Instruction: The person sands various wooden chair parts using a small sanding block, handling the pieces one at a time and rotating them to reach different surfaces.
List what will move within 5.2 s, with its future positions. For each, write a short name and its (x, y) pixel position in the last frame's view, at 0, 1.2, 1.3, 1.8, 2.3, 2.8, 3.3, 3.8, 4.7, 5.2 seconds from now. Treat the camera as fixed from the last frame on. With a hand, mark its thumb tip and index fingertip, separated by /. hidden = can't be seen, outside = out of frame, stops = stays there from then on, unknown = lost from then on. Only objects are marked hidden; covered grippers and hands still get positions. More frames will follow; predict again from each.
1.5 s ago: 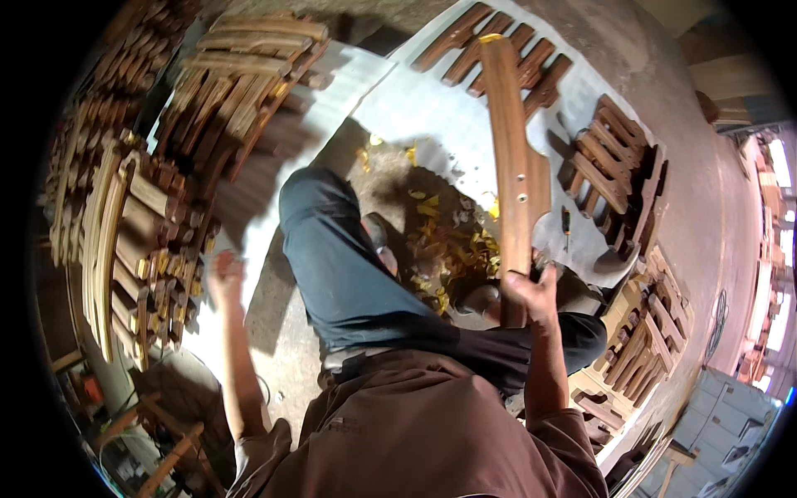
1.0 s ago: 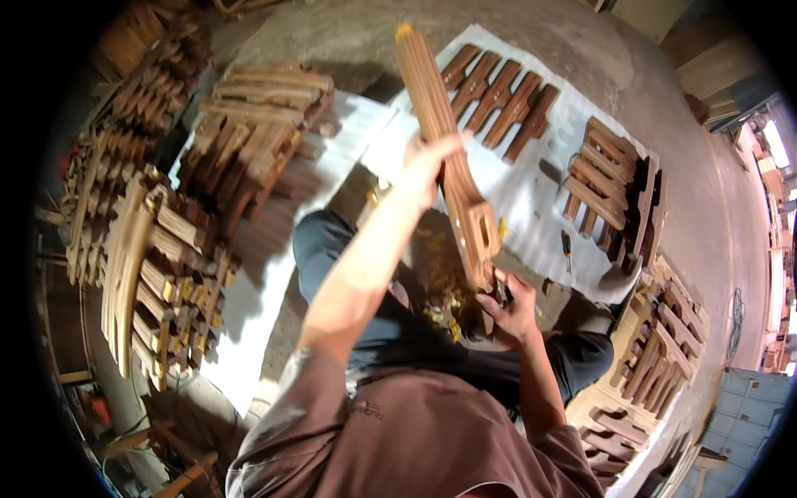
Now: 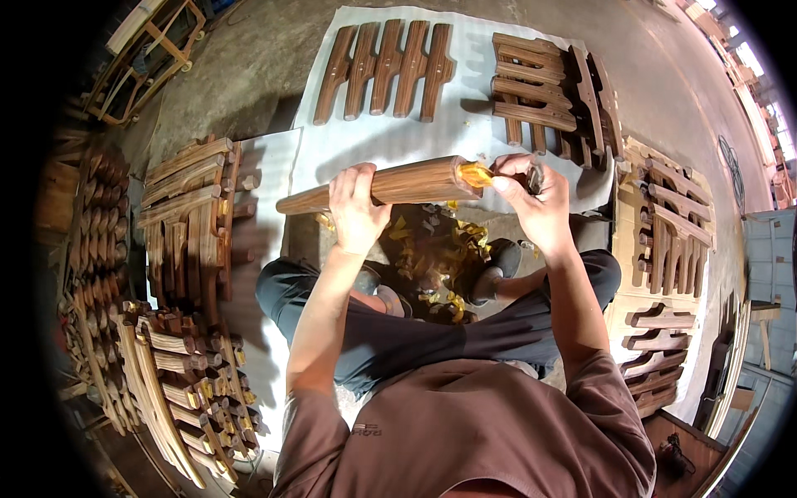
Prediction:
shaped brown wooden chair part: (380, 188) (275, 230) (284, 210) (355, 184) (368, 192) (363, 191) (323, 159) (313, 191) (350, 159) (418, 142)
small metal blade tool: (534, 179) (501, 233) (490, 215) (464, 238) (506, 237) (510, 200) (499, 265) (487, 249) (470, 243) (460, 239)
strip of yellow masking tape: (474, 174) (467, 208) (461, 191) (450, 223) (480, 230) (485, 207) (447, 274) hidden hidden hidden
left hand: (388, 198)/(377, 166) (394, 215)/(375, 175) (391, 197)/(375, 163) (403, 215)/(430, 172) (423, 215)/(434, 185) (416, 204)/(429, 183) (385, 155)/(375, 124) (253, 153)/(263, 118) (342, 150)/(352, 146) (453, 226)/(450, 217)
right hand: (492, 180)/(497, 177) (484, 201)/(480, 195) (477, 191)/(471, 182) (471, 222)/(458, 208) (492, 238)/(486, 218) (491, 199)/(492, 206) (469, 253)/(473, 251) (480, 244)/(487, 245) (422, 266)/(434, 243) (438, 243)/(456, 231)

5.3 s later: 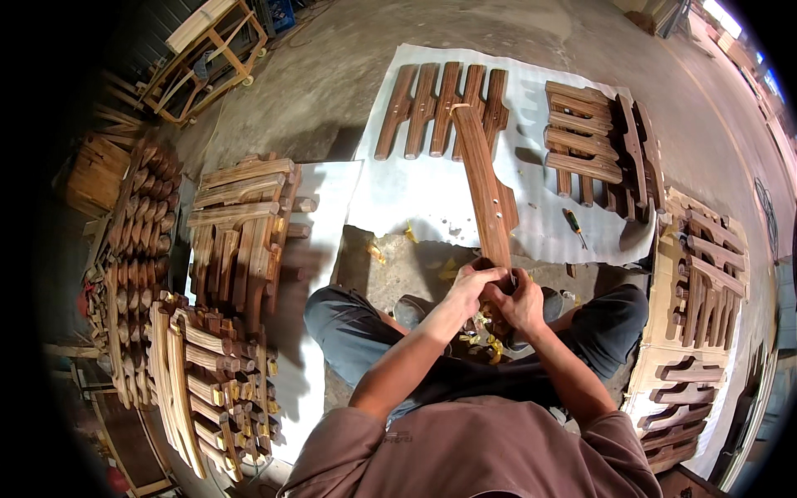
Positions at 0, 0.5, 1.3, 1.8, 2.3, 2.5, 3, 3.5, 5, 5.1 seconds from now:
shaped brown wooden chair part: (486, 193) (426, 154) (430, 122) (423, 121) (433, 138) stops
shaped brown wooden chair part: hidden hidden hidden hidden hidden hidden hidden (338, 178) (416, 192) (410, 190)
small metal blade tool: (509, 285) (530, 225) (544, 232) (552, 223) hidden hidden hidden (546, 250) (537, 273) (529, 284)
left hand: (502, 268)/(502, 261) (446, 207)/(443, 199) (468, 148)/(453, 145) (487, 145)/(485, 149) (309, 171)/(296, 178) (332, 175)/(319, 177) (348, 155)/(339, 153) (342, 240)/(355, 224) (387, 248)/(433, 224) (381, 246)/(426, 220)
right hand: (491, 284)/(509, 273) (520, 229)/(522, 224) (536, 229)/(537, 217) (548, 220)/(542, 214) (538, 263)/(542, 258) (508, 259)/(515, 257) (492, 253)/(502, 257) (525, 247)/(522, 248) (531, 281)/(532, 278) (526, 290)/(528, 284)

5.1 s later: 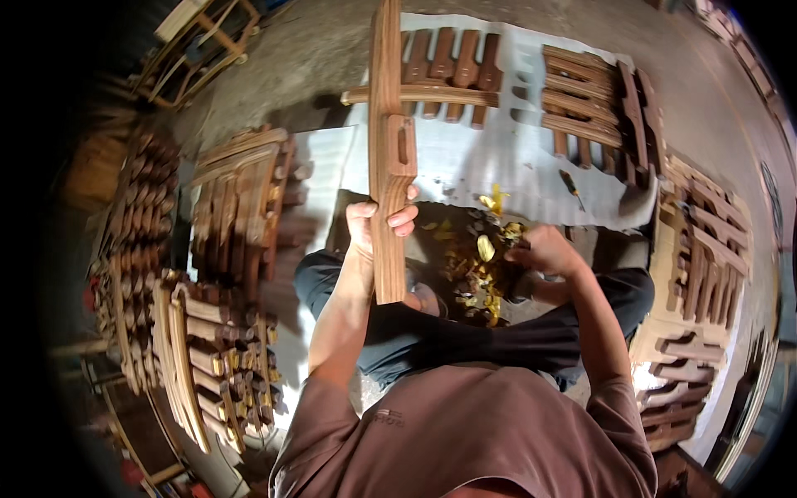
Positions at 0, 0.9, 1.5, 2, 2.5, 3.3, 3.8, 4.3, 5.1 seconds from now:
shaped brown wooden chair part: (391, 152) (377, 201) (379, 225) (375, 224) (375, 224) (366, 228) stops
small metal blade tool: (519, 244) (513, 158) (470, 198) (481, 219) (489, 212) (465, 230) (458, 230) stops
strip of yellow masking tape: hidden (492, 177) (453, 219) (452, 207) (452, 213) (429, 222) (423, 227) (426, 233) (429, 231)
left hand: (364, 208)/(409, 181) (303, 233)/(292, 195) (401, 238)/(394, 191) (411, 217)/(411, 195) (413, 227)/(416, 191) (392, 232)/(414, 211) (392, 235)/(412, 213) (393, 242)/(414, 220) (397, 240)/(418, 214)
right hand: (516, 250)/(519, 244) (487, 163)/(485, 149) (449, 205)/(449, 192) (454, 214)/(460, 212) (465, 214)/(464, 210) (442, 227)/(445, 220) (437, 224)/(436, 216) (438, 229)/(442, 221) (447, 223)/(443, 216)

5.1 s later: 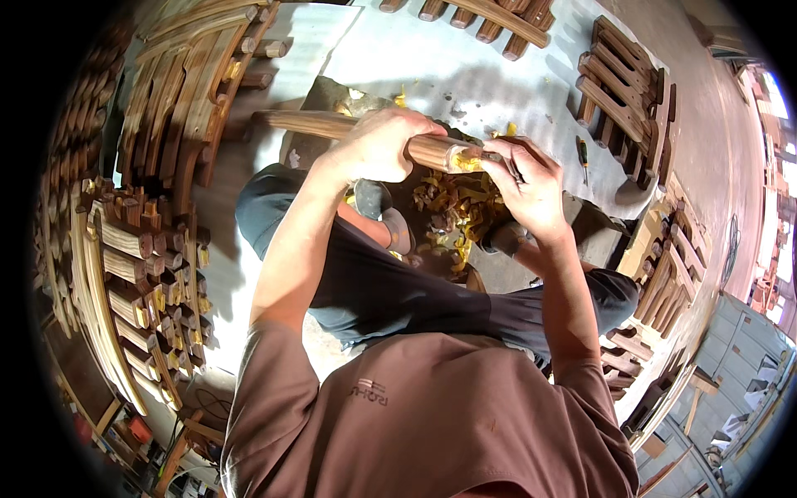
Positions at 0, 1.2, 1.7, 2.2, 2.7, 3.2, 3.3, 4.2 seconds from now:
shaped brown wooden chair part: (361, 134) (370, 129) (370, 123) (362, 130) (366, 127) (368, 111) (364, 111) (373, 120)
small metal blade tool: (511, 167) (503, 168) (539, 188) (487, 199) (530, 129) (553, 216) (570, 198) (491, 160)
strip of yellow masking tape: (466, 159) (489, 157) (490, 148) (474, 162) (486, 162) (509, 226) (529, 179) hidden
left hand: (403, 154)/(442, 129) (435, 146)/(451, 117) (429, 147)/(444, 111) (424, 156)/(441, 119) (425, 150)/(441, 111) (431, 128)/(439, 90) (434, 125)/(441, 86) (427, 144)/(436, 109)
right hand: (492, 157)/(493, 149) (523, 181)/(524, 175) (548, 210)/(552, 193) (505, 177)/(489, 158) (505, 143)/(500, 139) (520, 206)/(521, 208) (545, 182)/(538, 192) (489, 159)/(487, 151)

